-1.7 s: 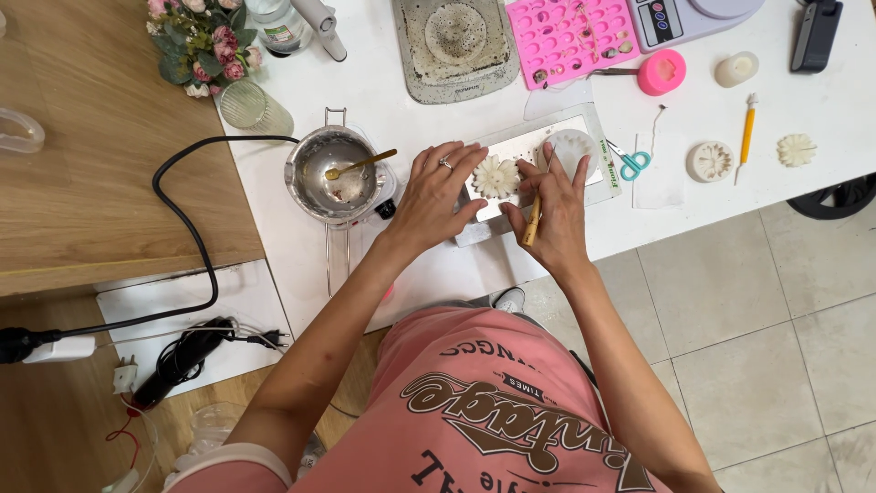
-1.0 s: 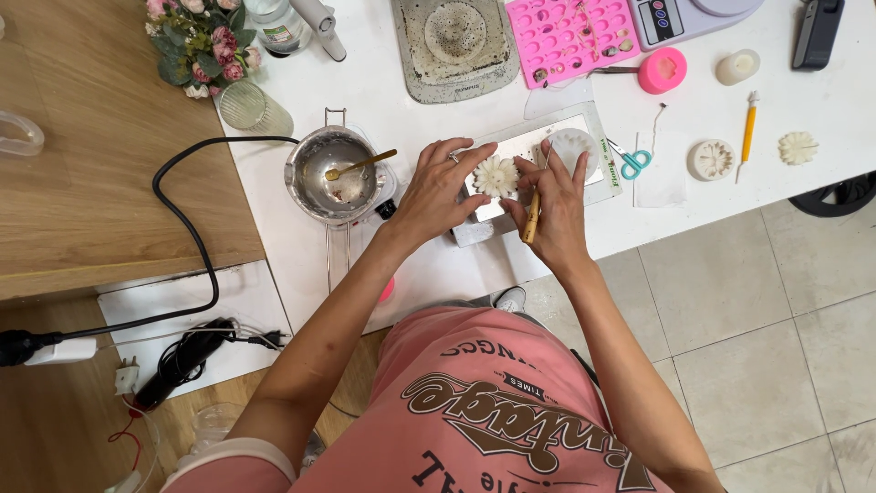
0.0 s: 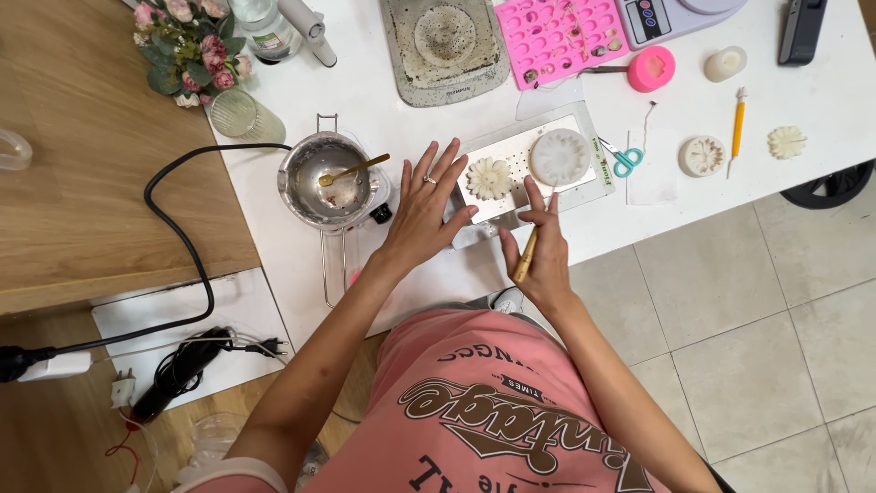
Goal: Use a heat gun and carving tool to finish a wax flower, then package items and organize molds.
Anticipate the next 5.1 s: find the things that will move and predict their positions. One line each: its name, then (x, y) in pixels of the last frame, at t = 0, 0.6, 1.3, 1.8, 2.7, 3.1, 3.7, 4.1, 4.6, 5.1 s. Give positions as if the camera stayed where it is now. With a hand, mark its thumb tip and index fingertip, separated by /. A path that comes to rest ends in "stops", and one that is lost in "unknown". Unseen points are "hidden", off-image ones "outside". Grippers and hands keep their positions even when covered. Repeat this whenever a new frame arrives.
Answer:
wooden-handled carving needle: (528, 249) (525, 243) (550, 211) (548, 211) (542, 222) (517, 209) (553, 229) (584, 259) stops
left hand: (477, 211)/(466, 156) (481, 207)/(472, 145) (487, 198)/(478, 145) (487, 199)/(484, 148) (482, 207)/(466, 139) (480, 206)/(485, 149) (478, 216)/(473, 158) (484, 236)/(487, 187) (472, 232)/(470, 185) (474, 228)/(472, 180)
right hand: (505, 226)/(527, 214) (510, 223)/(517, 210) (533, 200)/(530, 207) (528, 196)/(527, 204) (523, 196)/(524, 188) (491, 212)/(510, 182) (525, 208)/(539, 201) (563, 237)/(571, 230) stops

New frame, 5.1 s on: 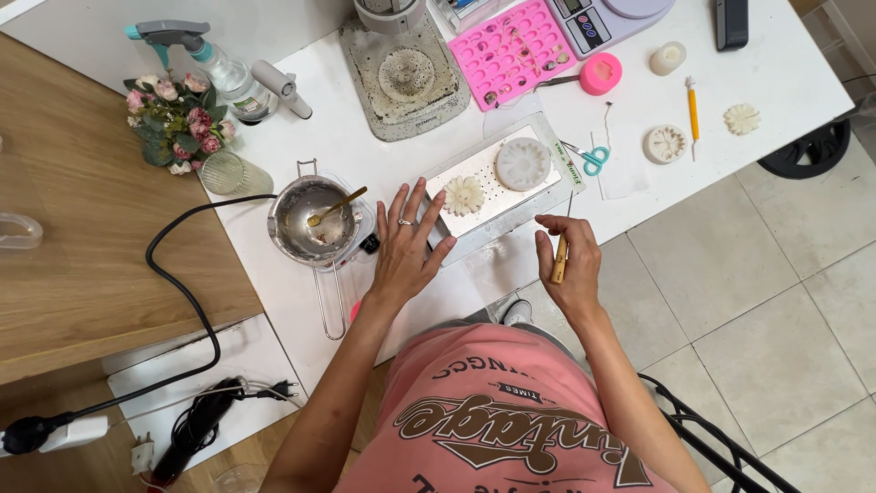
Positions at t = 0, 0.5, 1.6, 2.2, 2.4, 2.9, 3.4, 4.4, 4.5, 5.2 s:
wooden-handled carving needle: (563, 248) (560, 247) (556, 249) (555, 252) (554, 250) (560, 254) (612, 258) (725, 267) (738, 253) (650, 150)
left hand: (455, 240)/(444, 195) (457, 241)/(453, 201) (470, 238)/(471, 199) (478, 229)/(480, 190) (480, 229)/(483, 190) (471, 221)/(457, 169) (461, 243)/(444, 213) (429, 270)/(424, 281) (426, 268)/(419, 270) (449, 272)/(447, 289)
right hand: (539, 232)/(544, 221) (536, 230)/(541, 219) (535, 231)/(540, 220) (535, 234)/(540, 223) (535, 234)/(539, 222) (539, 233)/(544, 221) (556, 239)/(555, 243) (655, 243)/(664, 233) (673, 241)/(678, 221) (620, 170)/(618, 139)

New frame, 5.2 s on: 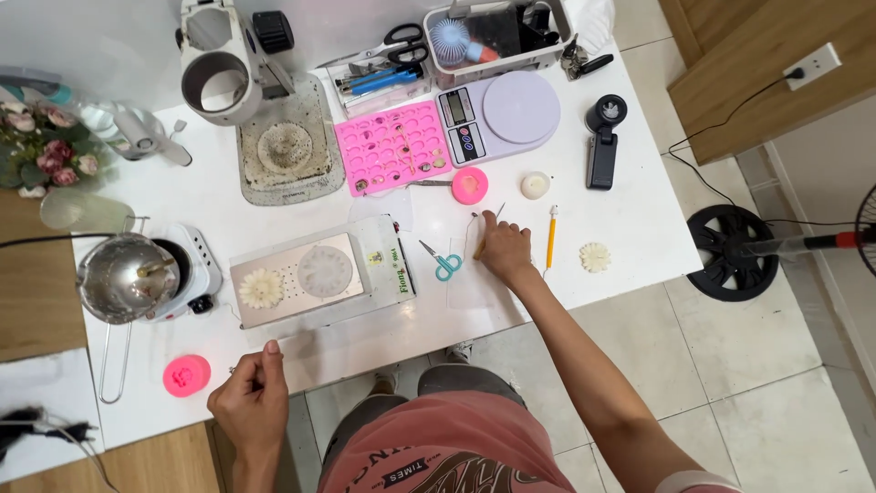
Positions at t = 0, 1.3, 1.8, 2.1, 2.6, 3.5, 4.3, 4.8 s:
wooden-handled carving needle: (485, 240) (484, 276) (484, 276) hidden hidden hidden hidden hidden
cream wax flower with wick: (594, 256) (536, 268) (460, 318) (458, 313) (437, 297) (299, 406) (240, 482) outside
left hand: (271, 344)/(273, 360) (419, 303)/(422, 302) (431, 298)/(454, 306) (432, 293)/(451, 301) (412, 291)/(421, 274) (248, 486)/(235, 467) unknown
right hand: (488, 250)/(489, 221) (549, 278)/(553, 249) (486, 303)/(483, 280) (483, 300)/(480, 272) (465, 288)/(455, 258) (339, 317)/(319, 320) (261, 440)/(241, 442) (183, 477)/(165, 477)

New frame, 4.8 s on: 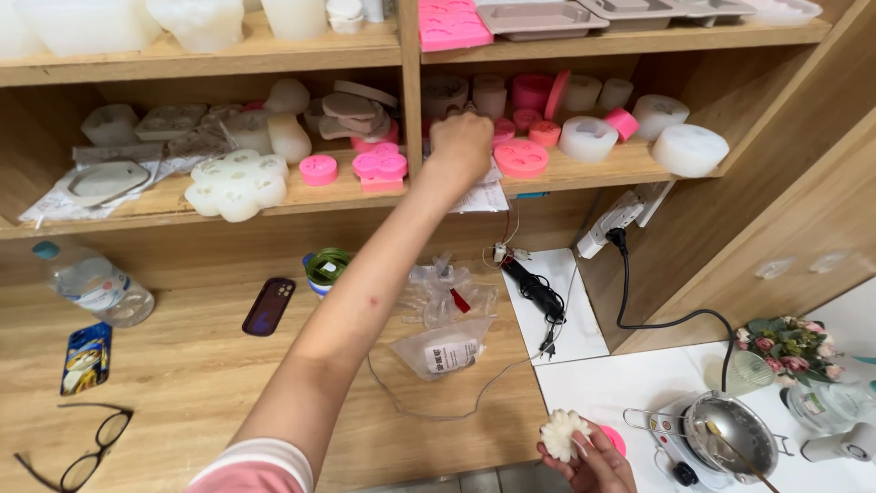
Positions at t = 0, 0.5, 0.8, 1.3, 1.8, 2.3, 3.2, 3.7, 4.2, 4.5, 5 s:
cream wax flower with wick: (564, 434) (576, 427) (585, 426) (582, 434) (571, 431) (504, 415) (524, 436) (513, 433) (524, 427) (539, 421) (570, 447)
small printed plastic bag: (480, 193) (480, 193) (474, 176) (490, 127) (472, 352) (461, 391) (474, 402) (473, 403) (473, 400) (480, 391) (510, 392)
small printed plastic bag: hidden hidden hidden (472, 232) (373, 269) stops
left hand: (475, 146)/(482, 134) (529, 153)/(527, 108) (487, 196)/(479, 176) (477, 148)/(494, 127) (465, 342)/(469, 336) (464, 379)/(468, 371) (471, 386)/(475, 379) (481, 387)/(483, 378) (478, 388)/(481, 379) (480, 382)/(477, 375) (496, 403)/(502, 393)
right hand: (580, 441)/(568, 417) (593, 431)/(579, 410) (601, 432)/(587, 413) (599, 434)/(583, 416) (585, 414)/(568, 408) (494, 388)/(492, 387) (510, 396)/(502, 394) (499, 394)/(501, 395) (519, 395)/(517, 402) (534, 388)/(527, 395) (557, 386)/(535, 381)

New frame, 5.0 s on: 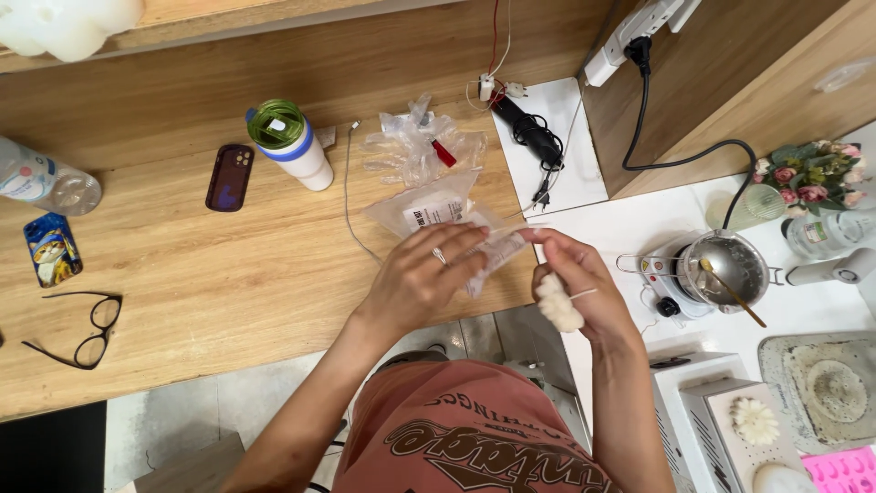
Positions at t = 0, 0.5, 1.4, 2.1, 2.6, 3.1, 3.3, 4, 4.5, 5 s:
cream wax flower with wick: (557, 303) (584, 313) (781, 452) (758, 429) (754, 399) (745, 377) (786, 392) (742, 416) (727, 357) (674, 366)
small printed plastic bag: (493, 255) (516, 235) (732, 375) (741, 402) (762, 384) (760, 359) (801, 381) (754, 400) (739, 348) (677, 343)
left hand: (476, 267)/(482, 256) (452, 267)/(465, 214) (717, 365)/(719, 368) (713, 360)/(734, 379) (722, 332)/(763, 353) (728, 324)/(766, 333) (702, 316)/(746, 319) (748, 358)/(741, 357) (734, 322)/(732, 310) (671, 294)/(687, 274)
right hand: (545, 243)/(520, 240) (569, 259)/(549, 259) (803, 461)/(797, 431) (794, 451)/(795, 436) (801, 430)/(796, 416) (822, 414)/(818, 407) outside (849, 404)/outside (774, 381)/(783, 367) (722, 338)/(754, 314)

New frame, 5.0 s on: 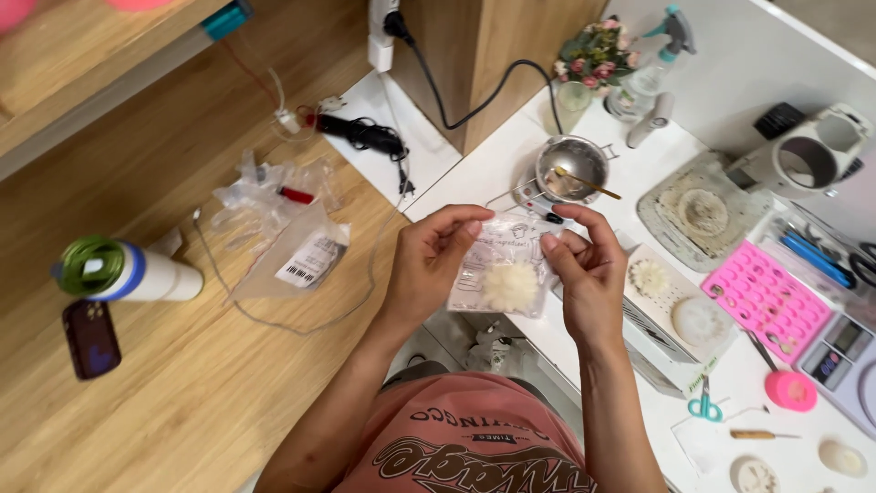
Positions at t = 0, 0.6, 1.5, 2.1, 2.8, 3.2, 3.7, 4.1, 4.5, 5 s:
cream wax flower with wick: (509, 285) (411, 288) (331, 349) (312, 376) (236, 385) (224, 379) (224, 379) hidden hidden hidden
small printed plastic bag: (502, 266) (412, 282) (323, 342) (301, 369) (231, 384) (226, 368) (226, 368) (226, 368) (226, 368) hidden
small printed plastic bag: (167, 242) (167, 242) (167, 242) (167, 242) (167, 242) (167, 242) (195, 252) (232, 264) (514, 354) (626, 387)
left hand: (478, 229)/(485, 205) (385, 271)/(385, 270) (319, 316)/(340, 302) (282, 334)/(277, 307) (223, 370)/(221, 372) (202, 289)/(190, 268) (177, 238)/(178, 234) (218, 269)/(211, 263) (494, 314)/(496, 318) (612, 363)/(606, 357)
right hand: (545, 239)/(557, 208) (463, 246)/(446, 236) (345, 298)/(345, 306) (326, 310)/(320, 304) (391, 300)/(384, 304) (404, 317)/(397, 315) (430, 337)/(433, 333) (402, 328)/(407, 314) (534, 351)/(528, 334) (653, 383)/(648, 374)

